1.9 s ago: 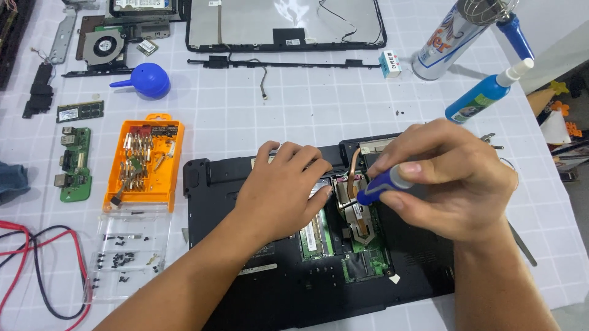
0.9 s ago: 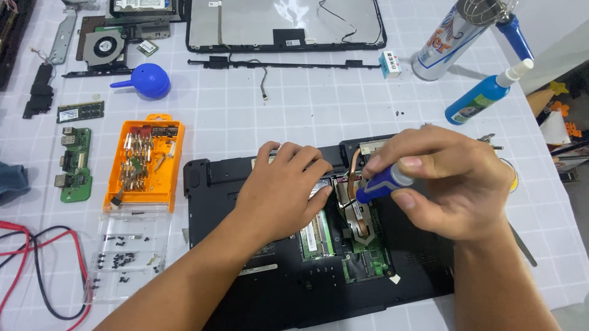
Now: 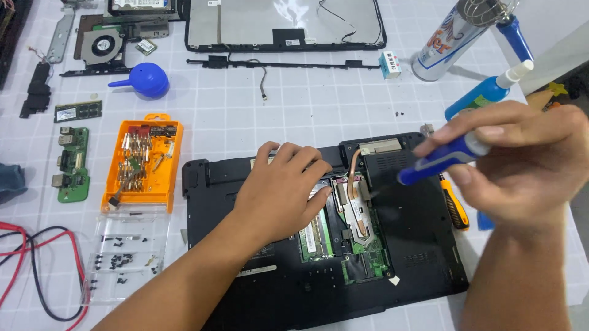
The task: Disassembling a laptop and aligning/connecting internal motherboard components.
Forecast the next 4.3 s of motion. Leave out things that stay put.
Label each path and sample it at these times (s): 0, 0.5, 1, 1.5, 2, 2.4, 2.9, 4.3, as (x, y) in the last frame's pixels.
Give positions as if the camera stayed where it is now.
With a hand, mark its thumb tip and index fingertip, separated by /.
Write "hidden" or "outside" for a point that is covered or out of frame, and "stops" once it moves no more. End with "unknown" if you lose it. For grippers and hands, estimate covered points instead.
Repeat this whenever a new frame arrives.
blue screwdriver: (433, 164) (429, 166) (427, 167) (426, 167) (427, 167) (425, 168) (424, 172) (422, 181)
right hand: (450, 169)/(493, 136) (442, 170)/(477, 137) (439, 172)/(474, 139) (440, 172)/(475, 139) (441, 172)/(476, 138) (437, 174)/(474, 141) (445, 175)/(471, 150) (430, 179)/(468, 167)

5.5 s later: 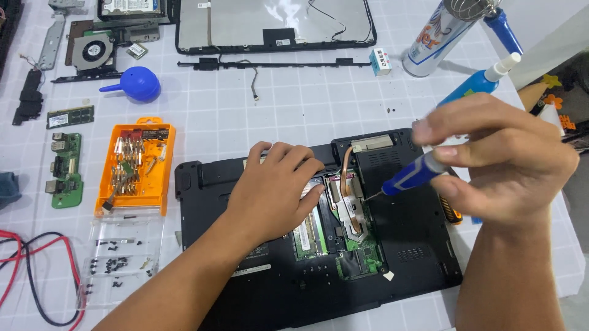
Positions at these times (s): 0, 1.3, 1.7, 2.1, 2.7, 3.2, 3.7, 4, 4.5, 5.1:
blue screwdriver: (409, 176) (405, 172) (404, 170) (407, 174) (557, 93) (511, 200) (465, 208) stops
left hand: (320, 188)/(319, 169) (320, 188)/(319, 168) (320, 188)/(319, 169) (320, 187)/(319, 168) (320, 188)/(321, 166) (322, 190)/(326, 161) (322, 189)/(323, 167) (323, 189)/(328, 164) (337, 206)/(341, 184) (337, 209)/(339, 183)
right hand: (429, 177)/(445, 162) (411, 173)/(444, 158) (414, 173)/(438, 153) (407, 176)/(444, 154) outside (516, 230)/(545, 233) (466, 234)/(483, 226) (447, 194)/(447, 177) (366, 177)/(379, 141) (361, 167)/(372, 138)

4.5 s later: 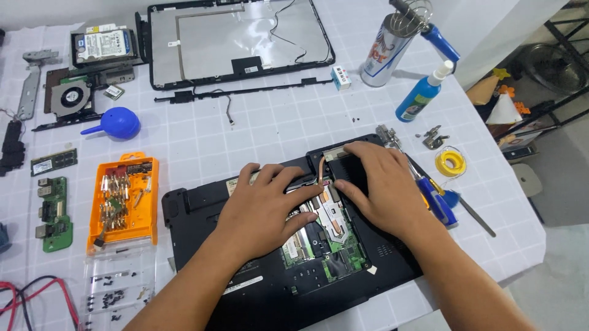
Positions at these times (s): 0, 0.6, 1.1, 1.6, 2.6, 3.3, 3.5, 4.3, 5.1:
black laptop base with motherboard: (298, 237) (298, 237) (298, 237) (298, 237) (298, 237) (304, 228) (307, 234) (324, 231) (388, 169)
left hand: (316, 212)/(318, 191) (316, 215)/(316, 191) (316, 216)/(318, 191) (315, 214)/(317, 190) (302, 199)/(308, 168) (276, 305)/(274, 256) outside/(257, 306) outside/(272, 323) outside/(192, 322)
right hand: (340, 182)/(346, 148) (334, 174)/(340, 147) (356, 147)/(353, 134) (346, 149)/(347, 138) (341, 173)/(338, 143) (402, 283)/(418, 239) (400, 277)/(411, 239) (475, 264)/(498, 246) (496, 318)/(542, 223)

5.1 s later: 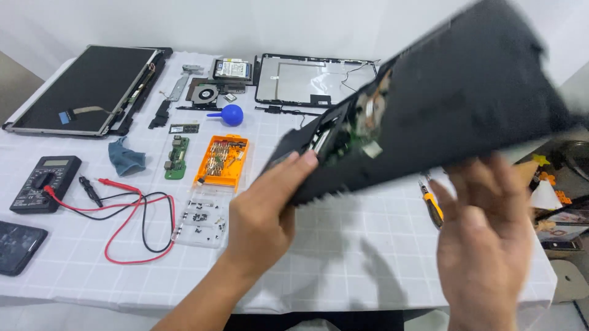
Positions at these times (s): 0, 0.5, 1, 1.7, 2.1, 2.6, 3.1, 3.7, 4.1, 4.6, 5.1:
black laptop base with motherboard: (414, 120) (301, 148) (318, 197) (357, 257) (351, 253) (351, 255) (341, 253) stops
small white ribbon cable: hidden (350, 212) (350, 212) (350, 212) (350, 212) (350, 212) (334, 211) (332, 215) (330, 217) (328, 219) (332, 215)
left hand: (284, 189)/(309, 160) (288, 205)/(254, 191) (311, 270)/(266, 267) (290, 318)/outside (297, 318)/outside outside (319, 216)/(321, 201) (318, 220)/(318, 182) (318, 216)/(321, 183) (320, 213)/(323, 194) (323, 211)/(327, 195)
right hand: (465, 208)/(494, 160) (433, 224)/(423, 203) (417, 241)/(418, 225) (451, 251)/(445, 240) (435, 236)/(435, 233) (427, 237)/(440, 223) (346, 205)/(331, 196) (335, 211)/(340, 211) (339, 206)/(333, 202) (331, 216)/(330, 202) (337, 206)/(340, 203)

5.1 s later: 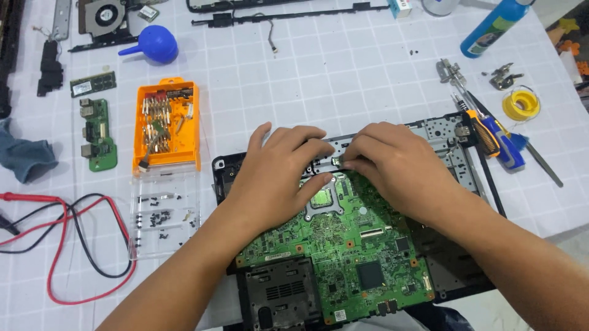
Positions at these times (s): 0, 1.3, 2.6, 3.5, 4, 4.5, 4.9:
small white ribbon cable: (337, 166) (347, 164) (344, 174) (354, 176) (347, 172) (344, 178) (345, 178)
left hand: (329, 177)/(330, 153) (341, 159)/(340, 164) (331, 156)/(332, 160) (326, 163)/(336, 171) (325, 162)/(331, 156) (328, 178)/(329, 168) (329, 180)/(332, 167)
right hand: (347, 164)/(351, 160) (350, 153)/(347, 152) (346, 179)/(347, 173) (362, 190)/(352, 170) (356, 190)/(345, 172) (346, 178)/(348, 176) (349, 178)/(350, 176)

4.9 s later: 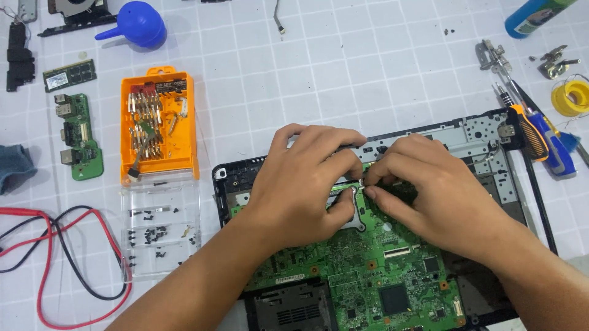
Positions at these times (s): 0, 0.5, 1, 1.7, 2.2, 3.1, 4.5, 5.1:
dark curved tweezers: (583, 154) (583, 154) (588, 158) outside outside (388, 168) stops
small white ribbon cable: (363, 183) (360, 184) (367, 176) (372, 177) (370, 177) (366, 172) stops
left hand: (348, 194)/(353, 180) (349, 196)/(351, 178) (353, 193)/(357, 193) (353, 194)/(360, 189) (353, 194)/(356, 192) (349, 187)/(350, 186) (348, 188)/(353, 178) (348, 188)/(353, 178)
right hand: (371, 190)/(373, 188) (368, 194)/(371, 187) outside outside/(588, 164) outside (389, 179)/(385, 174) (394, 178)/(383, 168) (384, 173)/(401, 176)

